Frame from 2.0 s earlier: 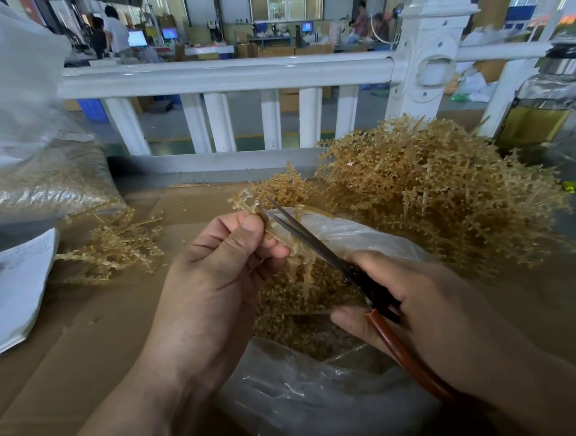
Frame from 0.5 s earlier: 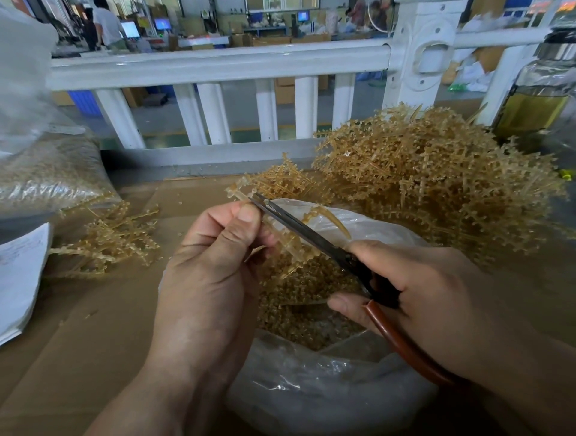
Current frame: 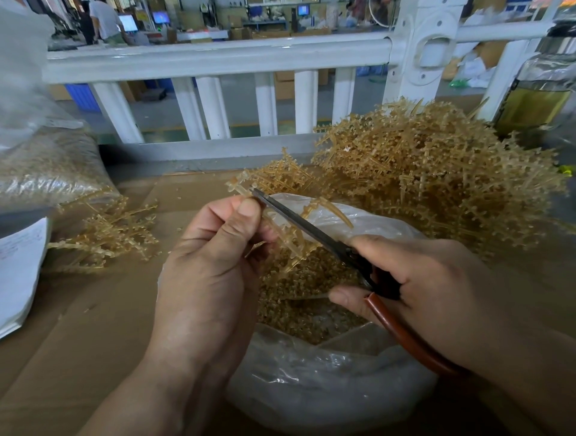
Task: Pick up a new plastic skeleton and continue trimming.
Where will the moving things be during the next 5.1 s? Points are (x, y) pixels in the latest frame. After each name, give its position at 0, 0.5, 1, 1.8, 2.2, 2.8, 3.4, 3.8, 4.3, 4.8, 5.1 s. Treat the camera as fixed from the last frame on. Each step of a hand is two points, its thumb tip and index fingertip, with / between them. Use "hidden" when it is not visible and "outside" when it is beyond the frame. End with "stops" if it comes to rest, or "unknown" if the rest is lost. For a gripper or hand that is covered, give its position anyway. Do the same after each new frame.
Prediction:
amber plastic skeleton: (288, 225) (288, 225) (288, 222) (290, 222) (294, 231) (299, 236) (289, 244) (286, 246) (292, 247) stops
left hand: (256, 207)/(262, 223) (254, 208)/(259, 222) (262, 208)/(266, 224) (263, 208)/(264, 225) (271, 214)/(276, 228) (249, 204)/(257, 202) (244, 205)/(255, 210) (238, 201)/(249, 207) (243, 205)/(254, 210) (245, 207)/(257, 214) (248, 200)/(258, 205)
right hand: (332, 290)/(345, 269) (333, 286)/(349, 273) (332, 288)/(352, 276) (329, 287)/(364, 279) (329, 288)/(353, 276) (333, 292)/(344, 266) (325, 297)/(338, 269) (325, 302)/(332, 267) (326, 291)/(334, 258) (330, 289)/(335, 259) (330, 288)/(339, 262)

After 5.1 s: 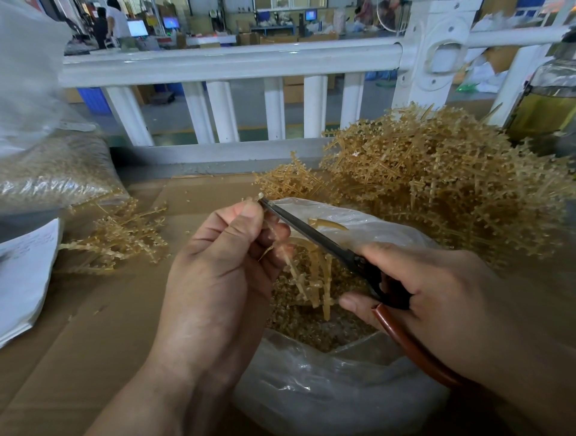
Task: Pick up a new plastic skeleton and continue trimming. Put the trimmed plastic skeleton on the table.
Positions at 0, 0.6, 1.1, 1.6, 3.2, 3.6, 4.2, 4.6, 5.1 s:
red-handled scissors: (369, 271) (371, 274) (368, 273) (369, 272) (421, 222) (403, 220) (411, 214) (362, 256) (367, 257)
amber plastic skeleton: (306, 253) (308, 255) (305, 256) (308, 261) (178, 193) (130, 222) (142, 224) (142, 224) hidden
left hand: (260, 206)/(270, 211) (258, 210)/(267, 217) (258, 211)/(263, 219) (265, 212)/(270, 219) (141, 178)/(167, 171) (98, 211)/(107, 213) (258, 247)/(255, 229) (286, 261)/(255, 278) unknown
right hand: (341, 297)/(349, 270) (347, 295)/(355, 283) (341, 300)/(349, 270) (342, 296)/(339, 261) (420, 198)/(379, 211) (387, 217)/(363, 212) (382, 233)/(370, 204) (340, 272)/(356, 244) unknown

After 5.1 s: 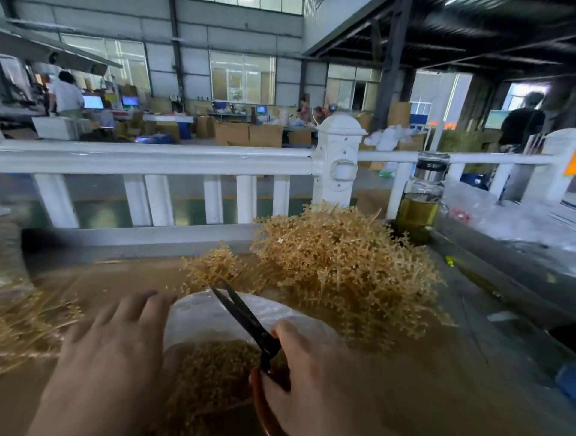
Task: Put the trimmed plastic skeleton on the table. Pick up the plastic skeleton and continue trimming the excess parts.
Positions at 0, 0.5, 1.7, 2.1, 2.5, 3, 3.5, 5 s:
red-handled scissors: (268, 354) (276, 352) hidden hidden (285, 345) (284, 354) hidden outside
amber plastic skeleton: hidden hidden (230, 273) (216, 252) (211, 267) (201, 296) (198, 306) (204, 328)

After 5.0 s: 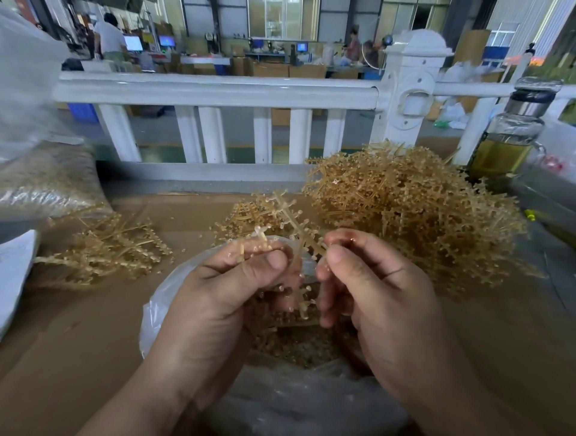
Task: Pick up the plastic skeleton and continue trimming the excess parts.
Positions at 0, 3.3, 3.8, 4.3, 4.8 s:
red-handled scissors: (349, 346) (355, 284) (397, 225) (343, 264) (324, 290)
amber plastic skeleton: (286, 245) (248, 252) (232, 247) (210, 230) (185, 226)
left hand: (290, 268)/(291, 262) (245, 242)/(262, 257) (259, 246)/(253, 241) (252, 246)/(233, 253) (243, 230)/(221, 226)
right hand: (330, 254)/(319, 242) (350, 293)/(362, 251) (393, 228)/(367, 214) (326, 291)/(310, 243) (298, 341)/(298, 272)

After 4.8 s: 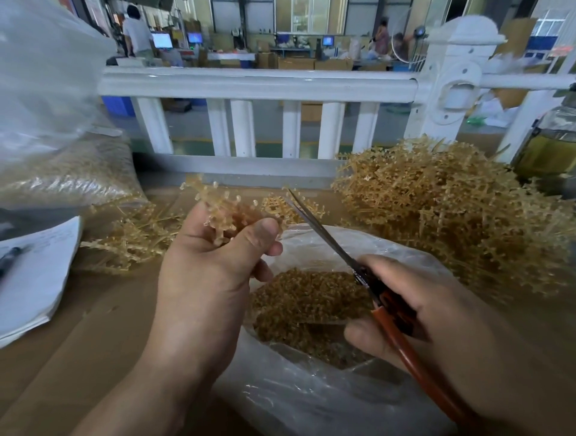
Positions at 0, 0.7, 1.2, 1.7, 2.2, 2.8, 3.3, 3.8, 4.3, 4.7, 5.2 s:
red-handled scissors: (373, 289) (379, 294) (379, 292) (383, 291) (383, 290) stops
amber plastic skeleton: (229, 216) (236, 218) stops
left hand: (287, 223)/(265, 218) (277, 230)/(269, 216) (280, 233)/(274, 221) (283, 233)/(275, 227) (278, 234)/(269, 220) stops
right hand: (350, 341)/(342, 269) (362, 358)/(346, 277) (360, 351)/(351, 280) (359, 337)/(356, 288) (358, 325)/(364, 291) (359, 325)/(376, 294) (363, 324)/(367, 283) (358, 327)/(354, 269) (359, 324)/(357, 281) (362, 321)/(367, 285) (363, 324)/(366, 288)

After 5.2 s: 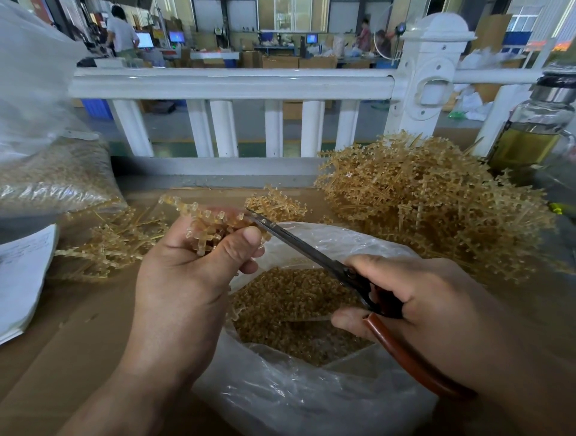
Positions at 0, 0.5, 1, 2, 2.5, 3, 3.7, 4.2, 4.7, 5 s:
amber plastic skeleton: (212, 222) (214, 222) (215, 220) (217, 222) (215, 222) (219, 224) (223, 224) stops
left hand: (254, 234)/(245, 222) (255, 237)/(252, 231) (258, 241)/(255, 233) (262, 238)/(258, 233) (262, 236)/(255, 233) (259, 231)/(256, 235) (258, 234)/(263, 239) (258, 236)/(261, 239) (258, 231)/(257, 240) (251, 233)/(251, 250)
right hand: (335, 321)/(342, 285) (334, 324)/(335, 272) (336, 329)/(332, 262) (338, 324)/(337, 264) (336, 318)/(339, 282) (336, 319)/(350, 294) (335, 324)/(347, 291) (337, 325)/(351, 299) (341, 325)/(336, 276) (341, 322)/(334, 265)

